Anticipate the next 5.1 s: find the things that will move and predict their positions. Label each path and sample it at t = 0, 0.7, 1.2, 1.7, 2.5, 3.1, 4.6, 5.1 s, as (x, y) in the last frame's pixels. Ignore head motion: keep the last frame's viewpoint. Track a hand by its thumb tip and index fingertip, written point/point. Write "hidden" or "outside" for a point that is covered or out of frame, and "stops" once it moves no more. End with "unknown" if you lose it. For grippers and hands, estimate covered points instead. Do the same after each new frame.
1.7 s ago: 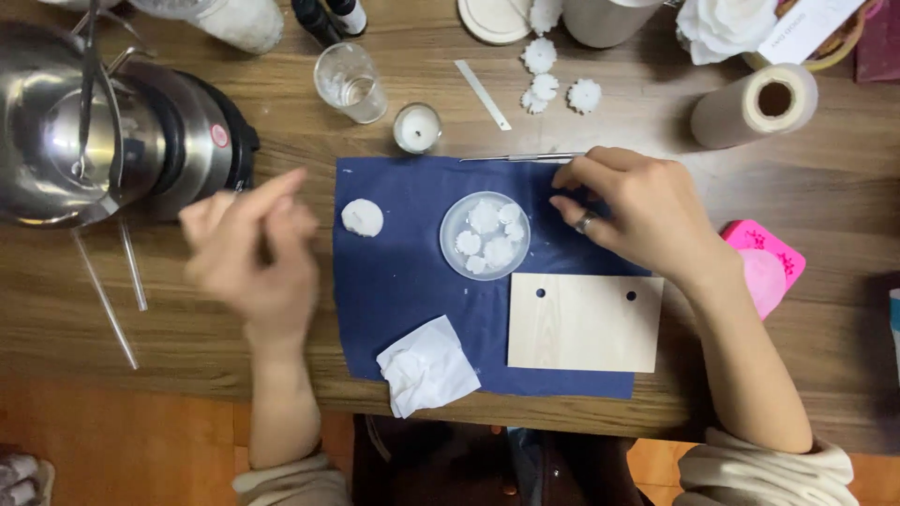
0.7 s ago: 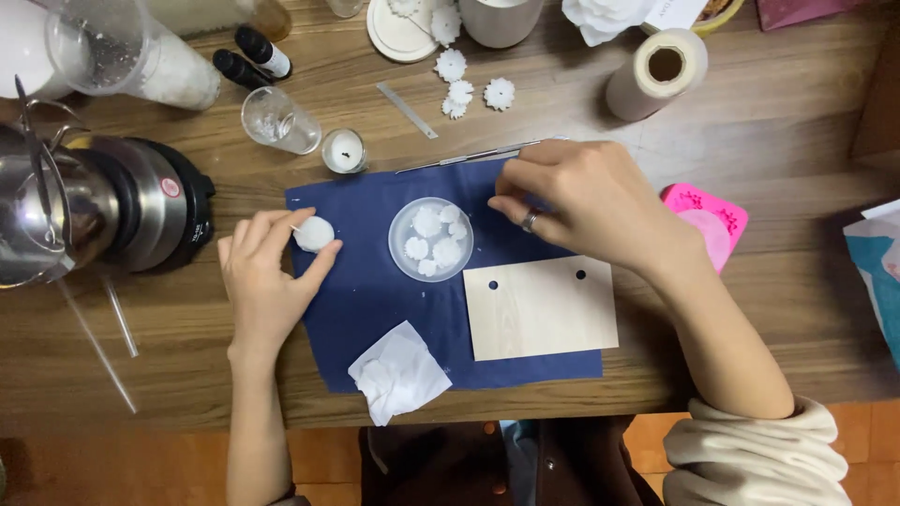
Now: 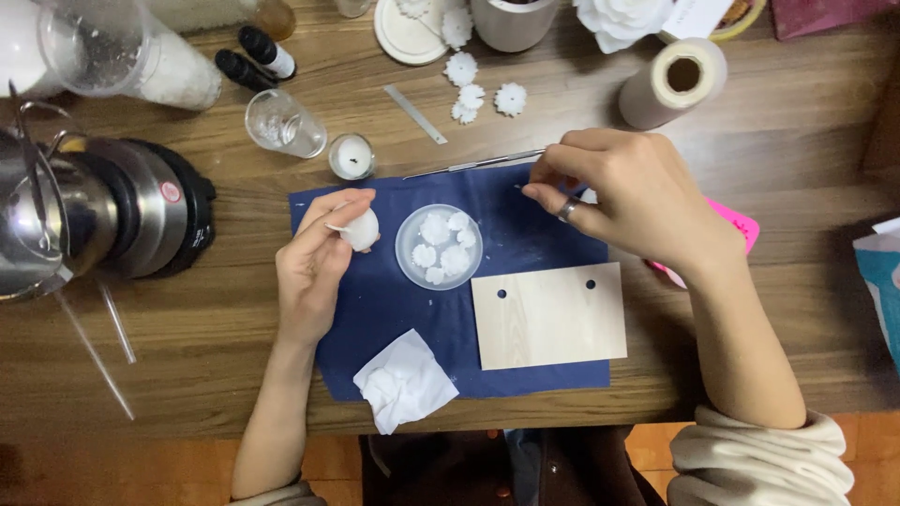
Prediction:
white wax flower with wick: (359, 229) (277, 247) hidden hidden hidden hidden hidden hidden
white wax flower bud: (589, 197) (589, 197) (588, 200) (590, 207) (691, 168) (694, 159) stops
round white wax piece with wick: hidden hidden hidden hidden (628, 200) (639, 184) stops
left hand: (346, 238)/(372, 205) (266, 271)/(247, 222) unknown
right hand: (534, 188)/(548, 186) (538, 188)/(546, 186) (591, 193)/(590, 182) (600, 203)/(597, 191) (689, 169)/(699, 156) (714, 150)/(760, 132) (435, 298)/(426, 203) (433, 297)/(429, 208)

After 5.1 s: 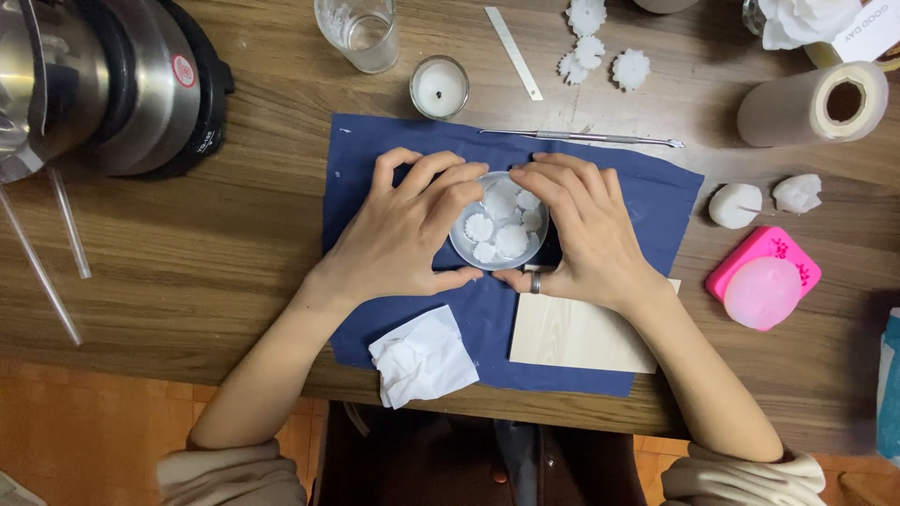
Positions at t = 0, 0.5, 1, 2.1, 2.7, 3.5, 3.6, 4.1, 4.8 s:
thin metal sculpting tool: (582, 136) (582, 136) (582, 136) (587, 135) (599, 130) (626, 148) (615, 163) (611, 198) (622, 196)
round plastic dish of wax flowers: (496, 222) (491, 223) (485, 221) (471, 217) (472, 216) (463, 212) stops
left hand: (483, 273)/(474, 198) (481, 275)/(471, 196) (471, 270)/(468, 193) (470, 280)/(484, 160) (476, 268)/(491, 162) stops
right hand: (492, 279)/(515, 177) (489, 287)/(512, 179) (571, 213)/(567, 166) (633, 131)/(642, 137) (666, 156)/(632, 136) (641, 159)/(637, 148) (634, 169)/(627, 160) (624, 201)/(619, 194) (636, 200)/(632, 196)

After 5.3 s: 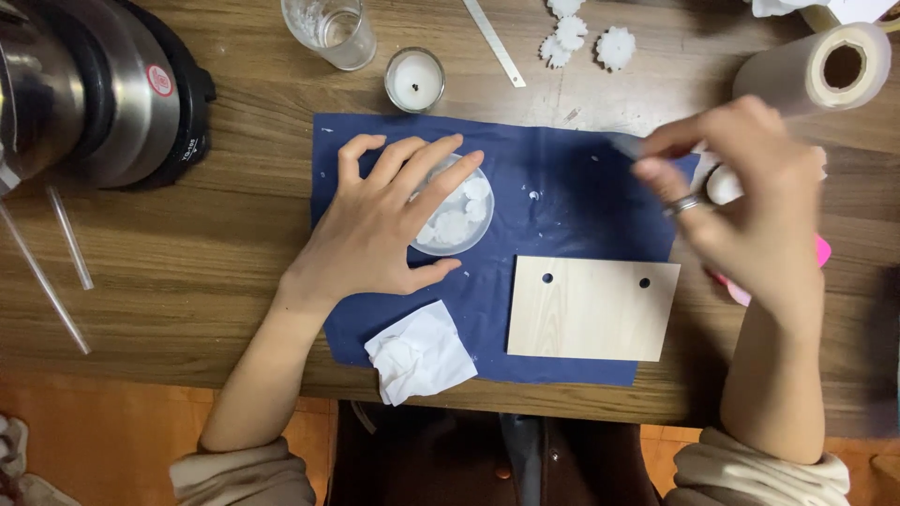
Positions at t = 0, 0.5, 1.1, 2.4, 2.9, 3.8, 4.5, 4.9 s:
thin metal sculpting tool: (641, 149) (656, 166) (641, 160) (648, 162) (648, 171) (647, 181) (636, 186) (641, 191)
left hand: (464, 262)/(477, 160) (455, 228)/(451, 258) (441, 248)/(436, 289) outside (317, 151)/(320, 133) (183, 171)/(214, 172) (126, 196)/(93, 223) (308, 172)/(315, 186)
right hand: (638, 159)/(648, 160) (663, 180)/(653, 168) (625, 182)/(638, 173) (627, 188)/(633, 154) (629, 194)/(634, 163) (629, 201)/(632, 165) (620, 205)/(625, 167) (624, 210)/(626, 170)

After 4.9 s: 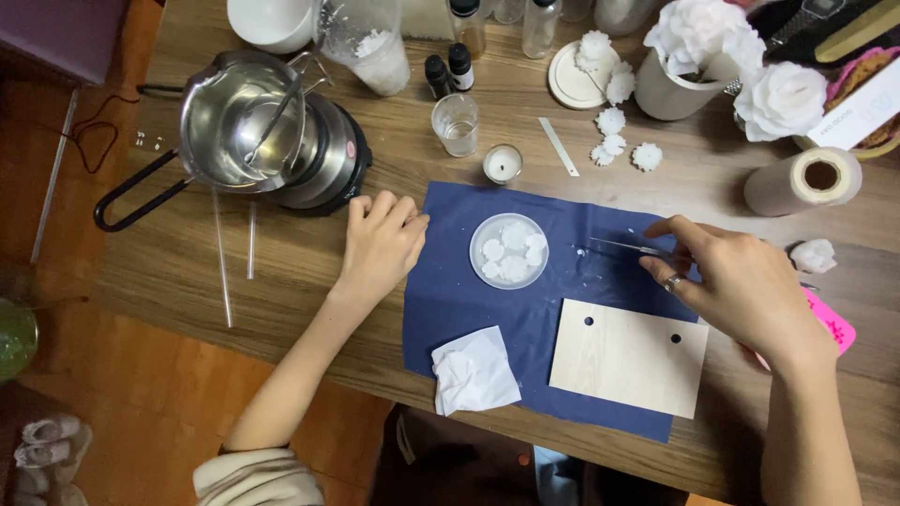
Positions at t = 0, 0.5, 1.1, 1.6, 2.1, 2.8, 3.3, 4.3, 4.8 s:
thin metal sculpting tool: (667, 254) (665, 257) (663, 258) (663, 262) (658, 264) (681, 295) (702, 267) (697, 255) (691, 253)
left hand: (418, 217)/(420, 227) (407, 206)/(416, 229) (220, 119)/(213, 131) (207, 121)/(220, 121) (223, 122)/(201, 145) (554, 265)/(559, 262) (571, 263)/(578, 264) (580, 266)/(578, 282) unknown
right hand: (652, 267)/(655, 240) (650, 271)/(656, 240) (649, 271)/(653, 241) (649, 272)/(654, 243) (647, 270)/(653, 265) (654, 303)/(664, 307) (679, 278)/(678, 275) (738, 232)/(710, 239) (727, 228)/(705, 245)

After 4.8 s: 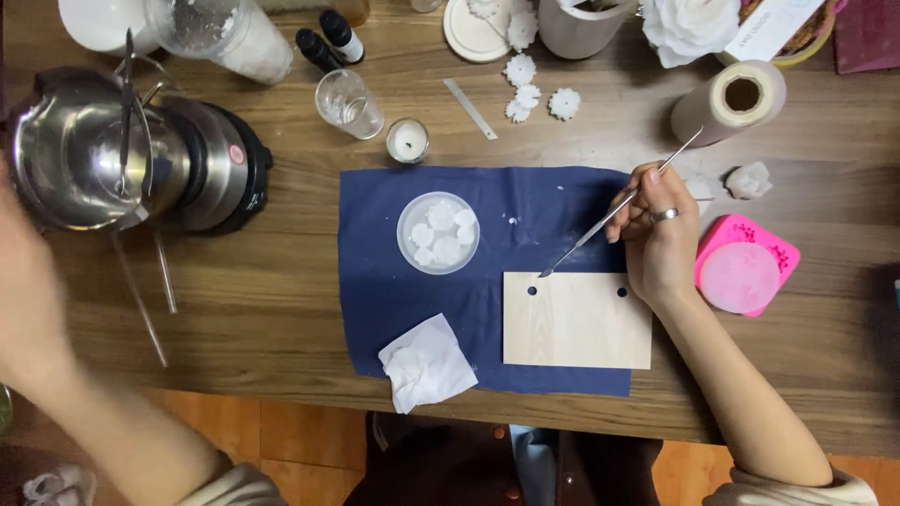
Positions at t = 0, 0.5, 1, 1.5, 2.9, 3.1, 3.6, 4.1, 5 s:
thin metal sculpting tool: (620, 204) (612, 217) (613, 217) (592, 238) (641, 213) (651, 215) (649, 243) (636, 256) (653, 254)
right hand: (650, 171)/(633, 192) (640, 180)/(625, 204) (634, 183)/(618, 205) (629, 184)/(616, 202) (617, 192)/(617, 189) (623, 192)/(612, 181) (598, 211)/(613, 219) (587, 223)/(602, 229) (589, 225)/(607, 229)

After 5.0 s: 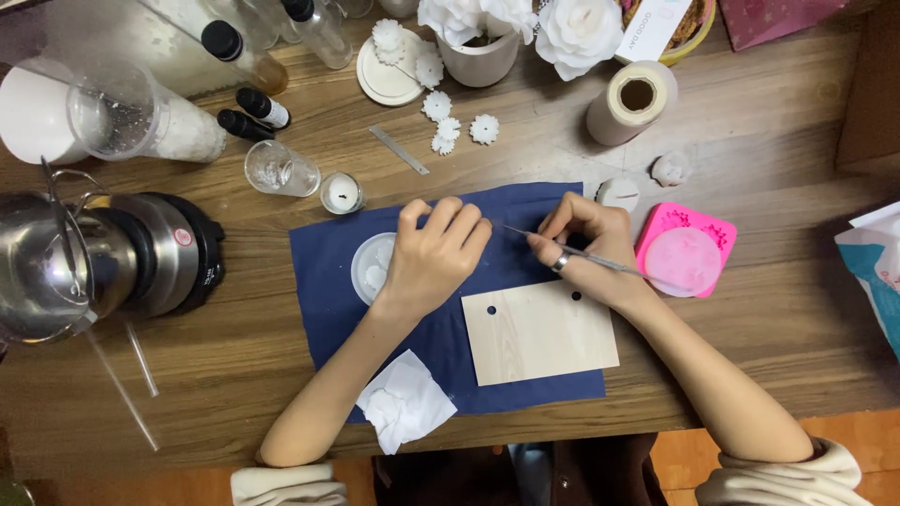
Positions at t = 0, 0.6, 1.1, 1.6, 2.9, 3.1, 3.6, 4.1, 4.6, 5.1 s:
thin metal sculpting tool: (591, 257) (609, 219) (592, 206) (578, 273) (538, 286) (539, 286) (556, 292) (570, 297) (582, 274) (569, 266)
left hand: (483, 216)/(477, 232) outside outside (440, 292)/(429, 258) (465, 288)/(455, 250) (464, 288)/(455, 250) (452, 274)/(450, 279) (463, 283)/(468, 279) (428, 293)/(432, 294) outside
right hand: (526, 240)/(545, 240) (550, 200)/(568, 208) (565, 197)/(579, 204) (514, 261)/(529, 260) (490, 274)/(505, 280) (490, 274)/(505, 279) (500, 290)/(516, 289) (509, 294)/(522, 293) (538, 273)/(553, 275) (535, 261)/(557, 265)

